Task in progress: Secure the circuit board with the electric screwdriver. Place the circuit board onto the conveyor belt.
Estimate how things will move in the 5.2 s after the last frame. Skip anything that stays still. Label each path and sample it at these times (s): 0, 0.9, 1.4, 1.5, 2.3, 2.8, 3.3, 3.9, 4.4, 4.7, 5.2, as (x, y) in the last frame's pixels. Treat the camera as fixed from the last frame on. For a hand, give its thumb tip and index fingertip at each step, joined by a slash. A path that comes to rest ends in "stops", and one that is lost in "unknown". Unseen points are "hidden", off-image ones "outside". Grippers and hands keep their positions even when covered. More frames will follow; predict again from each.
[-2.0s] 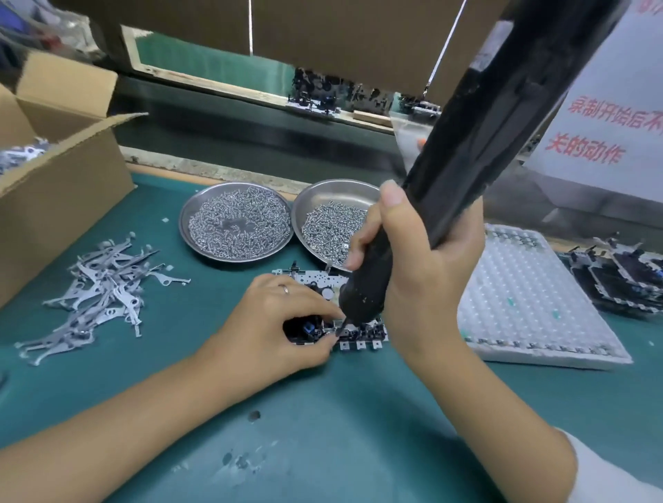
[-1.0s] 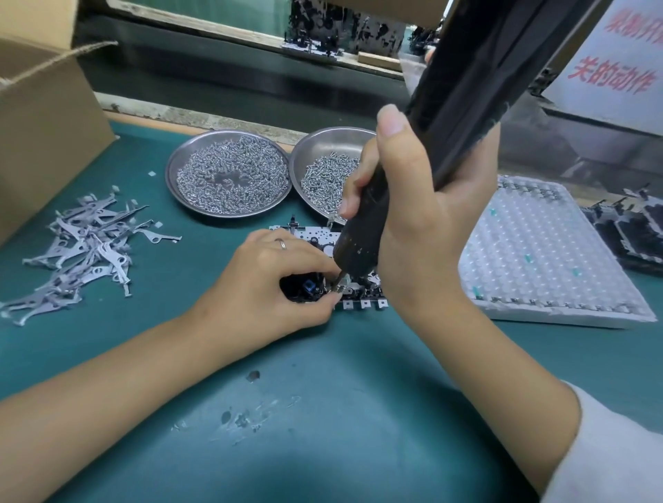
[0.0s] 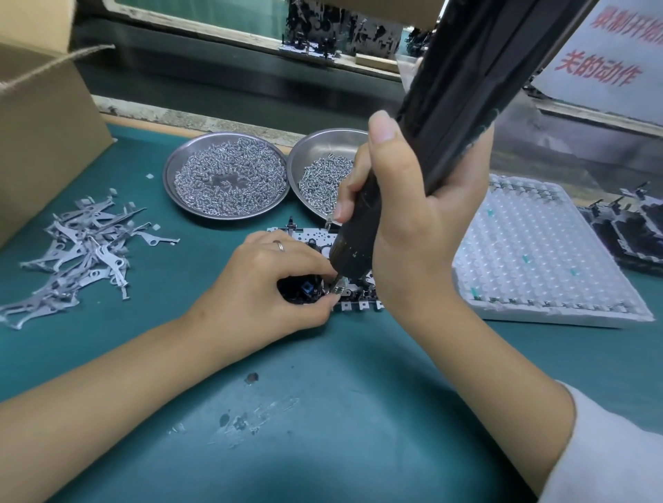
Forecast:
black electric screwdriver: (458, 93) (470, 77) (493, 62) (499, 59) (475, 69) (480, 62) outside stops
left hand: (339, 298)/(338, 283) (338, 298)/(336, 282) (337, 301)/(342, 278) (338, 300)/(345, 276) (338, 300)/(345, 276) (339, 300)/(346, 276) (341, 299)/(349, 278) (344, 299)/(350, 278) (343, 299)/(349, 279) (347, 299)/(350, 274) (298, 233)/(315, 215)
right hand: (367, 123)/(408, 126) (370, 126)/(410, 127) (387, 112)/(429, 120) (397, 100)/(438, 111) (384, 120)/(423, 128) (383, 120)/(421, 123) (381, 253)/(383, 216) (378, 264)/(379, 222) (379, 262)/(378, 221) (377, 259)/(371, 223) (292, 314)/(290, 264)

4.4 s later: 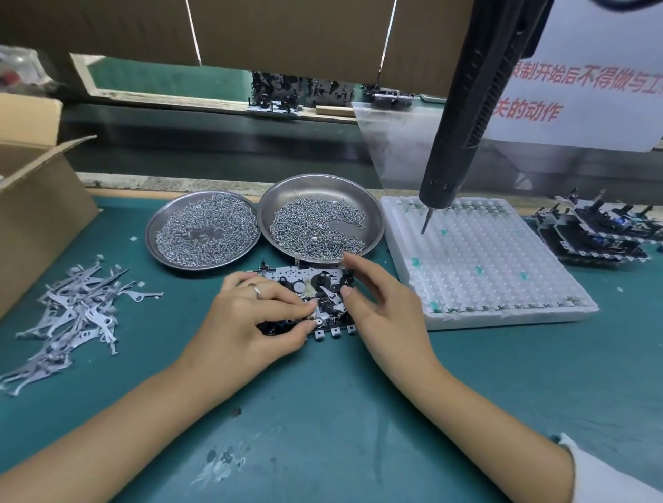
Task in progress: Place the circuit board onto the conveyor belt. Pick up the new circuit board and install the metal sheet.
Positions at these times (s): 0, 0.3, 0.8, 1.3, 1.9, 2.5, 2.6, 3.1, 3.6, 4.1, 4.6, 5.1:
black and silver circuit board assembly: (305, 303) (305, 303) (300, 308) (305, 315) (306, 313) (308, 315) (308, 315) (301, 319) (337, 390) (632, 395) (662, 318) (658, 318)
left hand: (314, 328)/(318, 309) (317, 327)/(317, 304) (262, 275)/(276, 258) (314, 328)/(309, 307) (313, 342)/(308, 319) (315, 342)/(311, 318) (313, 343)/(310, 321) (270, 277)/(270, 280) (254, 270)/(266, 263) (300, 308)/(306, 286) (304, 307)/(309, 290) (303, 303)/(310, 289)
right hand: (346, 290)/(340, 253) (343, 287)/(333, 256) (269, 348)/(264, 302) (310, 352)/(309, 299) (300, 348)/(293, 281) (303, 350)/(298, 286) (303, 351)/(299, 291) (272, 351)/(270, 291) (304, 477)/(314, 436) (610, 420)/(591, 404) (621, 329)/(604, 297) (578, 230)/(602, 212)

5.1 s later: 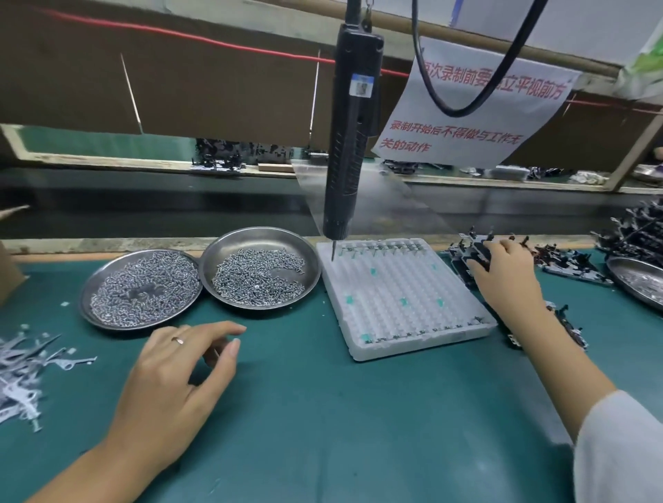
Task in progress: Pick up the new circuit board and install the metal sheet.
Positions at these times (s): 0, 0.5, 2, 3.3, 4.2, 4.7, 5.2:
black electric screwdriver: (349, 133) (349, 133) (347, 133) (338, 135) (289, 229) (282, 236) (283, 235)
black and silver circuit board assembly: (495, 252) (491, 255) (267, 365) (265, 358) (267, 368) stops
left hand: (239, 349)/(247, 335) (237, 345)/(246, 337) (278, 407)/(274, 346) (284, 399)/(278, 361) (276, 392)/(260, 369) (271, 387)/(261, 369) (269, 387)/(261, 370)
right hand: (475, 259)/(491, 244) (489, 248)/(493, 238) (308, 178)/(373, 118) (289, 124)/(317, 141) (243, 231)/(250, 231) stops

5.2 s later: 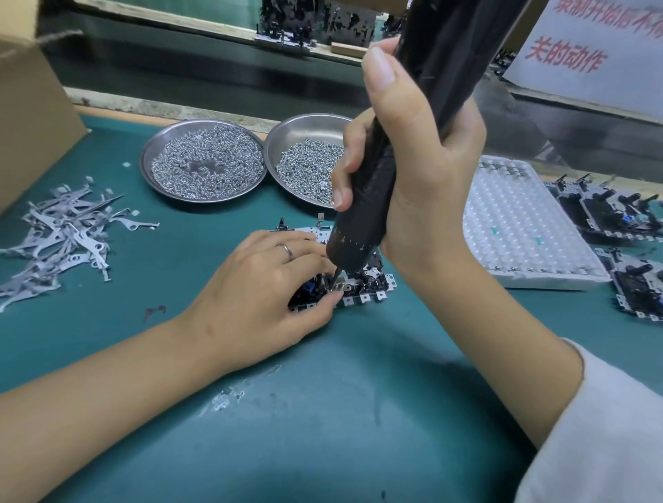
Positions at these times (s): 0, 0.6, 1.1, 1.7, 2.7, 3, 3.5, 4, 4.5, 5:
black electric screwdriver: (425, 78) (429, 80) (442, 72) outside stops
small metal part with green chip: (344, 283) (344, 282) (338, 283) (342, 280) (350, 331) stops
left hand: (337, 291)/(326, 272) (337, 289)/(326, 273) (337, 288)/(322, 276) (339, 274)/(321, 274) (339, 266)/(316, 269) (342, 277)/(325, 281) (338, 275)/(324, 283) (340, 282)/(332, 288) (330, 284)/(326, 288) (330, 286)/(329, 289)
right hand: (356, 73)/(366, 79) (356, 83)/(377, 109) (373, 57)/(382, 66) (442, 196)/(436, 175) (349, 288)/(349, 276) (348, 281)/(349, 278) (351, 276)/(351, 279) (353, 275)/(351, 282) (351, 272)/(352, 281) (348, 279)/(348, 282)

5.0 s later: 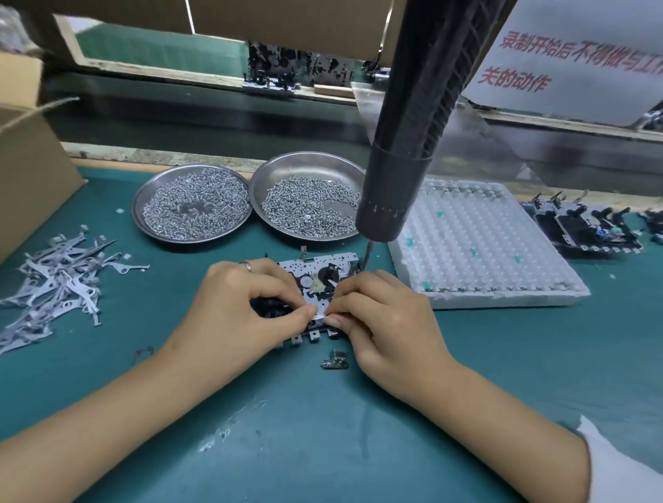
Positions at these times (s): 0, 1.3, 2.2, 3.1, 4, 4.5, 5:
small metal part with green chip: (335, 361) (335, 361) (335, 361) (335, 361) (334, 359) (339, 330) (324, 301)
left hand: (314, 316)/(312, 319) (329, 311)/(320, 304) (320, 313)/(310, 319) (333, 323)/(315, 320) (339, 349)/(313, 353) (334, 316)/(319, 320) (321, 290)/(303, 300)
right hand: (332, 308)/(333, 311) (332, 309)/(334, 310) (330, 306)/(333, 309) (344, 283)/(343, 293) (334, 362)/(326, 341) (336, 337)/(325, 313) (331, 307)/(325, 303)

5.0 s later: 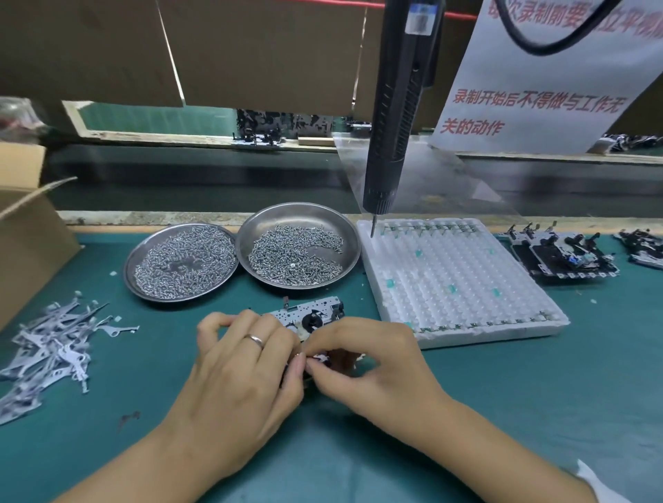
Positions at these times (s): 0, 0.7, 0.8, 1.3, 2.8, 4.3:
small metal part with green chip: (302, 353) (302, 335) (302, 334) hidden hidden hidden
left hand: (297, 343)/(282, 354) (296, 325)/(300, 337) (302, 334)/(305, 344) (180, 259)/(181, 260) (184, 245)/(192, 250) (179, 246)/(181, 247)
right hand: (309, 359)/(302, 355) (307, 338)/(298, 324) (310, 336)/(301, 322) (320, 249)/(310, 233) (386, 291)/(380, 284) (374, 299)/(366, 292)

